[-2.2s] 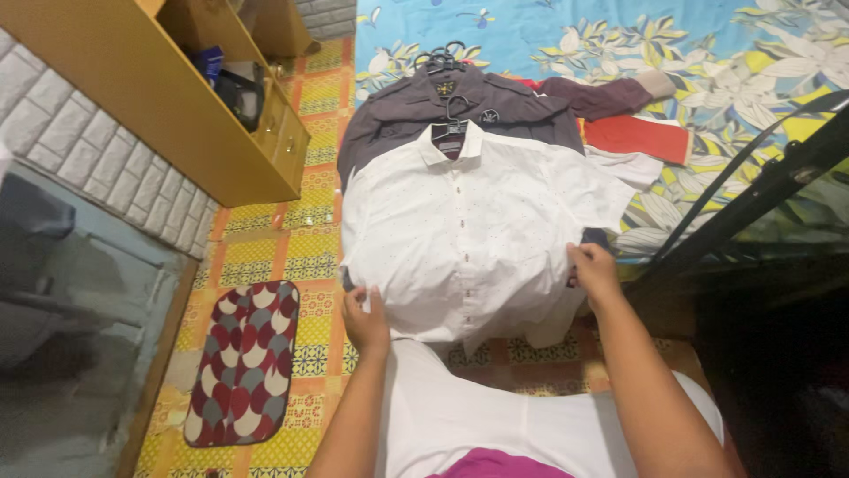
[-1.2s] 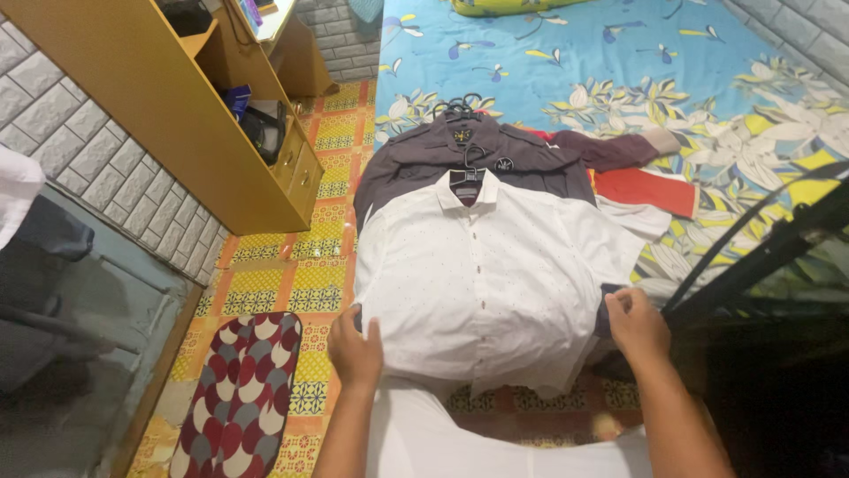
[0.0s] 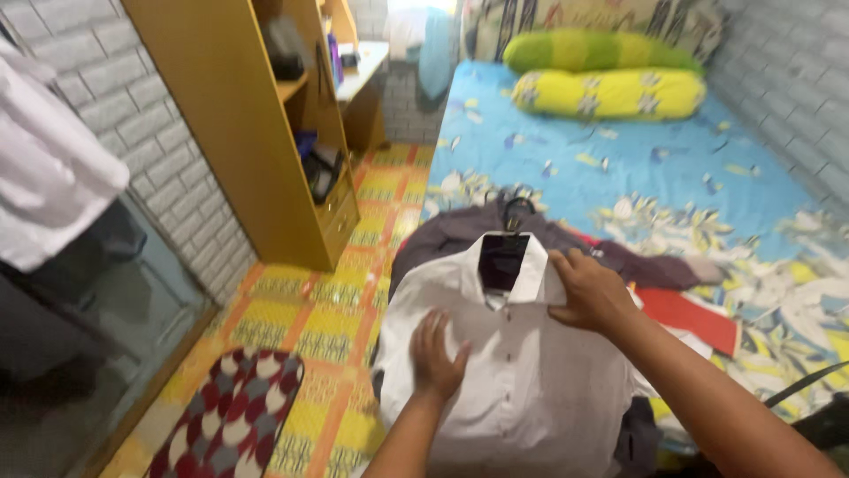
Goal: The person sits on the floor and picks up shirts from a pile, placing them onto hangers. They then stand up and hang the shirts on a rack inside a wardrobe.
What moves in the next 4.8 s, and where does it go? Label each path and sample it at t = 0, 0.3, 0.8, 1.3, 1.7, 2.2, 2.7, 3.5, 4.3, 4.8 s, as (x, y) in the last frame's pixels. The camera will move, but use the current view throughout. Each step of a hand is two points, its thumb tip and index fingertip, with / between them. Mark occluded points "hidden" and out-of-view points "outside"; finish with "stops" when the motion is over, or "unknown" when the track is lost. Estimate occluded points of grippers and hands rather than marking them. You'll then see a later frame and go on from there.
white dotted short-sleeved shirt on a black hanger: (508, 365) (529, 294) (743, 260) outside outside hidden hidden hidden hidden hidden
left hand: (467, 342)/(444, 310) (416, 237)/(368, 196) outside outside outside unknown
right hand: (554, 309)/(552, 256) (626, 214)/(655, 112) unknown

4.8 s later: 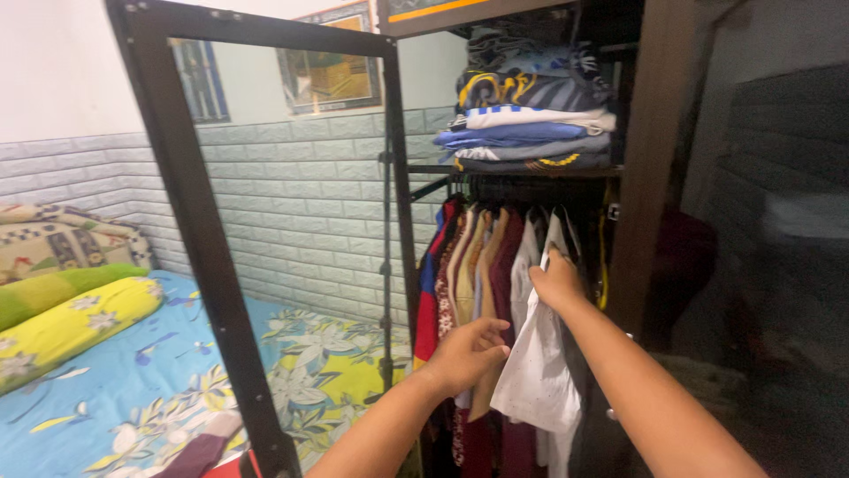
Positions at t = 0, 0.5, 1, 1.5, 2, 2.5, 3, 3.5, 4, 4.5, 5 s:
left hand: (507, 353)/(507, 328) (464, 376)/(467, 349) outside/(439, 446) outside outside outside outside outside outside unknown
right hand: (536, 267)/(552, 251) (504, 324)/(524, 279) outside outside/(574, 464) outside outside outside outside outside outside outside

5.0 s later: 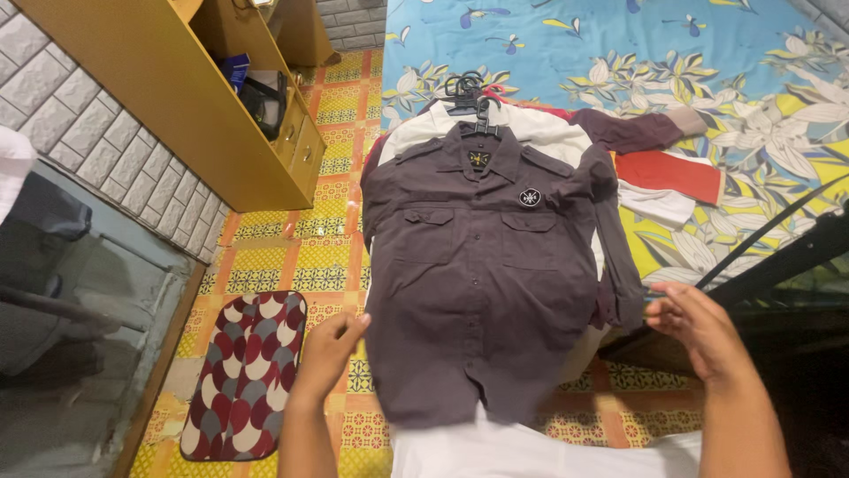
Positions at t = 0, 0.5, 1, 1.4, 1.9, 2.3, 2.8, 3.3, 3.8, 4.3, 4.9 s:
dark purple-gray long-sleeved shirt on a black hanger: (478, 266) (481, 263) (479, 260) (482, 257) (480, 263) (477, 265) (488, 264) (500, 265) (490, 258) (499, 250) (498, 255)
left hand: (366, 319)/(354, 343) (480, 323)/(459, 279) (509, 289)/(459, 249) (511, 289)/(460, 249) (512, 287)/(460, 244) (380, 269)/(362, 269) (366, 257)/(365, 264) (423, 290)/(401, 271) (476, 241)/(460, 214) (481, 241)/(466, 212) (496, 223)/(484, 195)
right hand: (677, 291)/(656, 291) (620, 299)/(643, 280) (656, 241)/(666, 235) (674, 170)/(770, 136) (585, 262)/(610, 249) (584, 268)/(594, 266) (616, 252)/(621, 243) (583, 268)/(604, 244) (558, 219)/(576, 185) (512, 229)/(517, 194) (509, 229)/(514, 193)

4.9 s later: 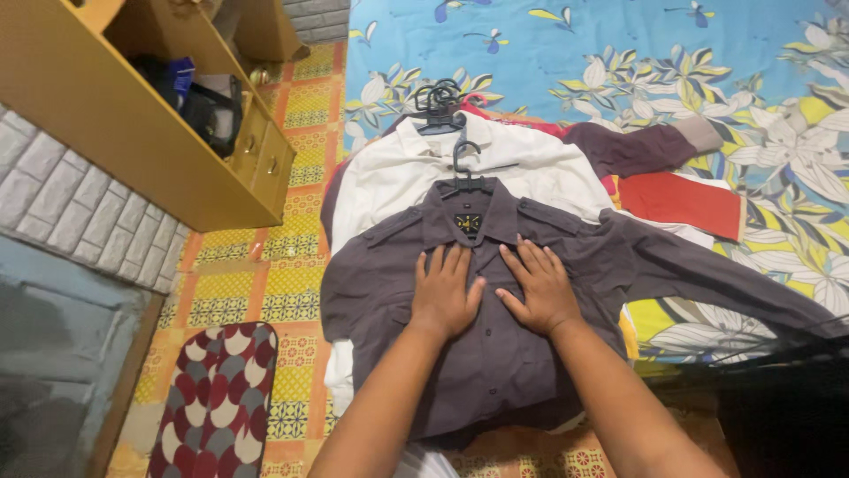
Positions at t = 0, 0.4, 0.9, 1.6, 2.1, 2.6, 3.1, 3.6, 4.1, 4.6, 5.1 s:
dark purple-gray long-sleeved shirt on a black hanger: (484, 325) (485, 309) (484, 305) (487, 303) (483, 303) (485, 309) (491, 303) (477, 283) hidden hidden outside
left hand: (481, 284)/(467, 246) (485, 252)/(471, 229) (486, 233)/(479, 221) (487, 232)/(482, 219) (485, 225)/(482, 221) (477, 228)/(477, 218) (474, 228)/(463, 229) (309, 217)/(248, 182) unknown
right hand: (498, 290)/(503, 245) (499, 290)/(505, 243) (496, 283)/(502, 236) (498, 284)/(506, 240) (496, 285)/(504, 242) (496, 285)/(503, 239) (539, 244)/(556, 190) (586, 120)/(603, 95) unknown

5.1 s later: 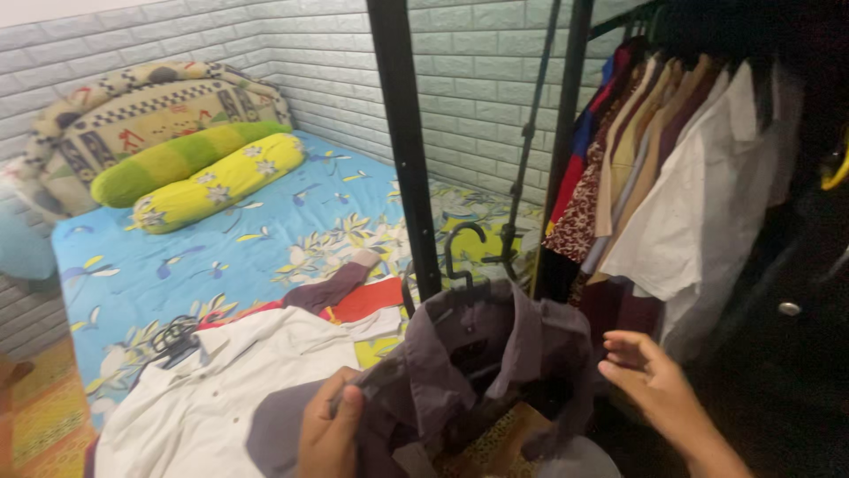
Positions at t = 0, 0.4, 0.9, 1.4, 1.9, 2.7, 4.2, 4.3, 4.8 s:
dark purple-gray long-sleeved shirt on a black hanger: (458, 392) (488, 372) (489, 384) (516, 372) (563, 377) (556, 384) (554, 366) (560, 365) (555, 356)
left hand: (352, 387)/(373, 388) (407, 362)/(423, 366) (391, 364)/(405, 376) (423, 358)/(438, 361) (478, 327)/(448, 299) (494, 324)/(497, 316) (420, 381)/(420, 372) (417, 384)/(421, 377) (406, 378)/(400, 375)
right hand: (605, 364)/(604, 342) (604, 312)/(608, 280) (567, 292)/(564, 271) (578, 298)/(587, 252) (598, 283)/(625, 258) (561, 313)/(576, 281) (630, 272)/(668, 260) (634, 272)/(677, 263) (658, 270)/(698, 266)

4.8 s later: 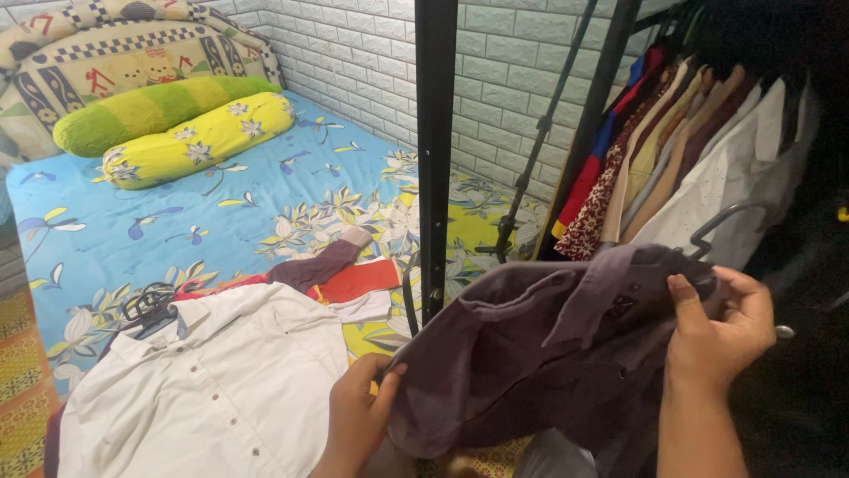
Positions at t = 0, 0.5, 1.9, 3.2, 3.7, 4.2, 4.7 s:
dark purple-gray long-sleeved shirt on a black hanger: (557, 358) (558, 354) (531, 367) outside outside (565, 412) (726, 296)
left hand: (399, 371)/(393, 367) (395, 375)/(390, 365) (353, 417)/(334, 382) outside outside (465, 402)/(490, 382) (673, 272)/(675, 262)
right hand: (669, 279)/(710, 279) (682, 276)/(710, 276) (567, 245)/(610, 229) outside (395, 384)/(383, 360) (701, 319)/(724, 293) (751, 315)/(771, 263)

